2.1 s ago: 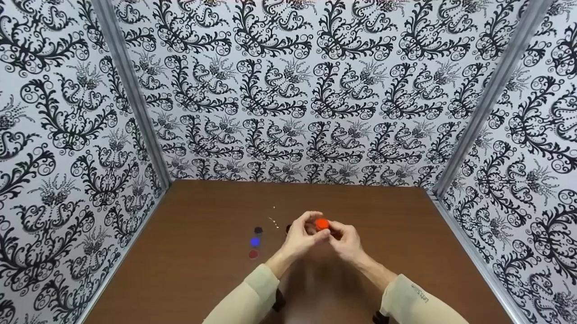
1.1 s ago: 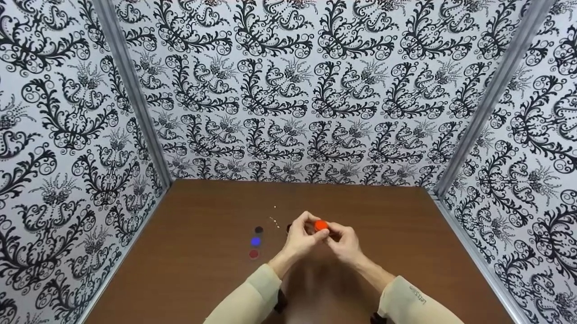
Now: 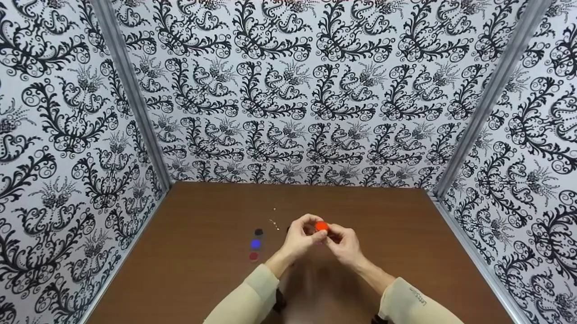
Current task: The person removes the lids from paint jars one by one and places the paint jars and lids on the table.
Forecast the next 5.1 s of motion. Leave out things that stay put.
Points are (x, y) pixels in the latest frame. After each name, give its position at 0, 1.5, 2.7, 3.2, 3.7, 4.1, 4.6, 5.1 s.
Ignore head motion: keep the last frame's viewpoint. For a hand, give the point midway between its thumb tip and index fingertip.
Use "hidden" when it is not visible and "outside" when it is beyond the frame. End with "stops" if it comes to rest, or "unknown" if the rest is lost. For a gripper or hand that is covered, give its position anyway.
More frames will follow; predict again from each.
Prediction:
orange paint jar: (323, 229) (321, 235) (322, 235) (324, 237) (325, 238) (324, 235) (330, 235) (335, 233)
right hand: (320, 236) (320, 237) (321, 239) (322, 241) (324, 243) (324, 242) (329, 240) (335, 239)

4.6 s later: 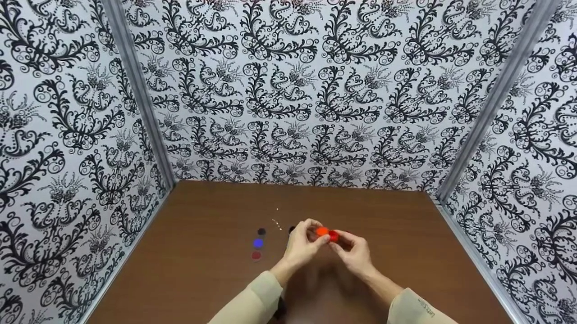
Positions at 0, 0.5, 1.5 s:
orange paint jar lid: (322, 231) (322, 234) (325, 251)
orange paint jar: (333, 236) (338, 233) (347, 249)
left hand: (328, 235) (327, 238) (327, 255)
right hand: (332, 240) (338, 239) (347, 253)

